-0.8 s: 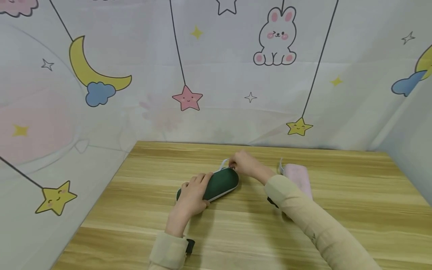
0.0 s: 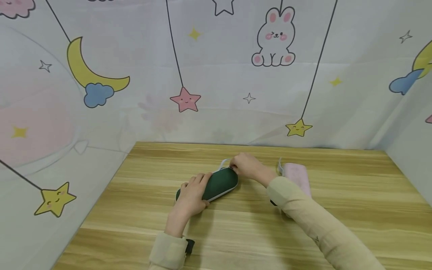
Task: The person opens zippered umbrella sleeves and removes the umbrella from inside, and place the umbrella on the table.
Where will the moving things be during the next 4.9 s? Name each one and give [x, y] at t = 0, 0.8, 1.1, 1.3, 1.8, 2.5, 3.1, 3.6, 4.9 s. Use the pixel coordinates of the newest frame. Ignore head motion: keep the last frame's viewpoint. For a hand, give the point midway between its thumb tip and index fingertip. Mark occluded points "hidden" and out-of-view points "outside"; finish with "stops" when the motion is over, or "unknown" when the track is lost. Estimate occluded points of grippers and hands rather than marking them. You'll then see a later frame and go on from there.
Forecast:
right hand: [227, 167] [230, 165] [231, 166] [231, 166] [232, 167] [234, 168] [235, 168] [237, 169] [238, 173]

